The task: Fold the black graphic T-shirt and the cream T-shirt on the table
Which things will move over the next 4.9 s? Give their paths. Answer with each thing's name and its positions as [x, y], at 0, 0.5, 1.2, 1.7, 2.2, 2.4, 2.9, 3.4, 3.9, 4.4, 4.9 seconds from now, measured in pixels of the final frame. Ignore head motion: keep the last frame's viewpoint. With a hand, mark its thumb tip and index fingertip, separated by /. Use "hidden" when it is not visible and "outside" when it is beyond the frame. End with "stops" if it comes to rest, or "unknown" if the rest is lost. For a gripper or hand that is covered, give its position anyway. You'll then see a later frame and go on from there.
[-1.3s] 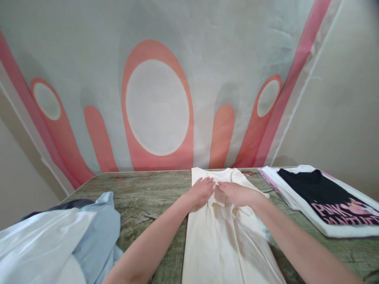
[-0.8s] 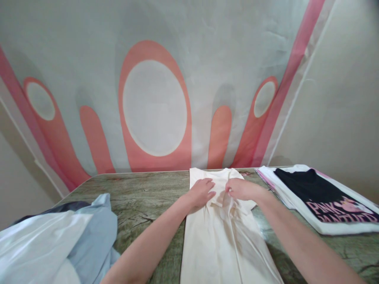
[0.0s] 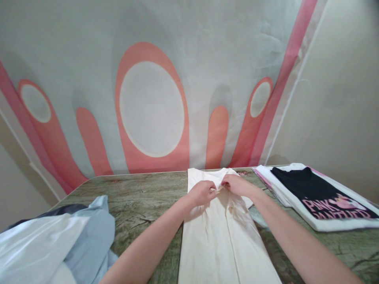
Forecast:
left hand: [214, 194]/[216, 194] [209, 189]/[211, 188] [215, 186]/[219, 192] [225, 208]/[222, 192] [216, 217]/[215, 197] [226, 228]/[221, 204] [202, 205]/[209, 195] [205, 209]/[206, 196] [205, 209]/[206, 197] [205, 210]/[206, 196] [206, 211]/[213, 202]

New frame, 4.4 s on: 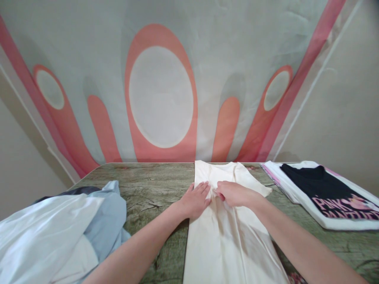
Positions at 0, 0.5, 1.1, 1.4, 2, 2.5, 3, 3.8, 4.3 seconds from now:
left hand: [211, 199]/[212, 187] [211, 200]/[218, 192] [229, 197]/[228, 185] [229, 202]/[233, 191] [219, 193]/[228, 189] [231, 192]/[223, 176] [231, 193]/[228, 196] [219, 190]/[221, 191] [204, 179]/[208, 177]
right hand: [228, 198]/[224, 201] [230, 188]/[226, 190] [255, 186]/[260, 185] [249, 177]/[252, 179] [235, 166]/[236, 165] [232, 169]/[230, 167] [237, 171]/[232, 167] [236, 173]/[233, 169] [231, 177]/[224, 171]

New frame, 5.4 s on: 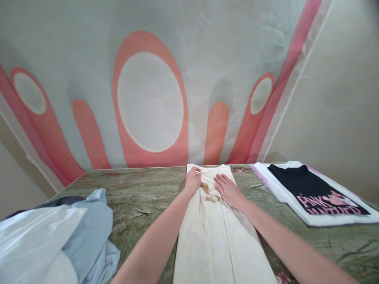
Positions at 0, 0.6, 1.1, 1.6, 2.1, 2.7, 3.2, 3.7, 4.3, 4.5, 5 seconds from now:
left hand: [200, 174]/[201, 172] [205, 182]/[202, 170] [202, 180]/[204, 172] [206, 199]/[208, 198] [207, 179]/[208, 185] [201, 176]/[199, 175] [202, 170]/[202, 170] [206, 172]/[202, 167] [209, 178]/[211, 175] [218, 199]/[221, 198] [218, 199]/[221, 199]
right hand: [215, 185]/[212, 180] [222, 185]/[219, 183] [216, 190]/[216, 192] [217, 197]/[215, 196] [216, 189]/[215, 190] [223, 193]/[226, 195] [226, 209]/[223, 207] [225, 209]/[227, 211] [230, 206]/[226, 208] [233, 201]/[229, 199] [231, 203]/[227, 203]

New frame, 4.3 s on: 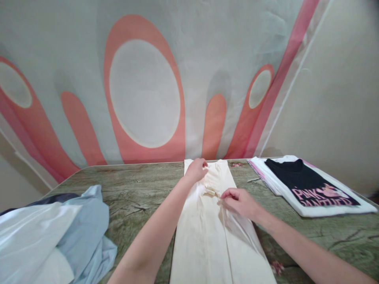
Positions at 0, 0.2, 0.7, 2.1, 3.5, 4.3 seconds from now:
cream T-shirt: [214, 222] [214, 222] [214, 223] [214, 218] [212, 207] [213, 209]
left hand: [206, 173]/[208, 169] [215, 193]/[218, 192] [215, 194]/[218, 193] [215, 197]/[215, 194] [198, 166]/[200, 164] [198, 169]/[198, 166]
right hand: [227, 200]/[223, 201] [230, 195]/[225, 193] [228, 196]/[224, 197] [225, 196]/[221, 195] [224, 162]/[220, 160] [219, 160]/[218, 157]

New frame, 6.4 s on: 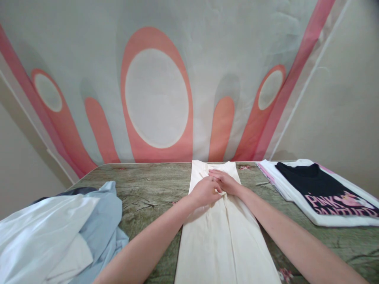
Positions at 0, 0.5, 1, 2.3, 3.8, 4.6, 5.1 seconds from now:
cream T-shirt: [220, 222] [221, 223] [220, 222] [220, 223] [221, 225] [226, 240] [226, 240]
left hand: [220, 195]/[222, 194] [217, 197]/[220, 200] [215, 184]/[214, 180] [207, 182]/[209, 177] [194, 178]/[189, 171] [213, 206]/[220, 193] [231, 222]/[228, 202]
right hand: [211, 182]/[206, 175] [213, 178]/[206, 175] [216, 179]/[209, 173] [215, 186]/[213, 182] [213, 173]/[212, 164] [227, 216]/[222, 197] [247, 222]/[242, 199]

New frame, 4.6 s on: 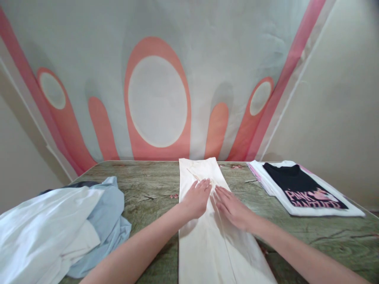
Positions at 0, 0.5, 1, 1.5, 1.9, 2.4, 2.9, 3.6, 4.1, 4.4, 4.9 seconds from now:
cream T-shirt: [214, 221] [214, 221] [214, 221] [214, 221] [214, 221] [214, 221] [214, 221] [214, 221] [213, 227] [214, 222] [210, 194]
left hand: [206, 198]/[212, 187] [221, 211]/[219, 195] [220, 214]/[218, 200] [209, 196]/[207, 183] [206, 199]/[203, 184] [202, 220]/[201, 200] [191, 267]/[199, 242] outside outside [189, 250]/[200, 259] [194, 167]/[196, 167]
right hand: [218, 207]/[214, 191] [235, 212]/[232, 193] [228, 216]/[223, 196] [213, 199]/[214, 182] [211, 206]/[209, 190] unknown

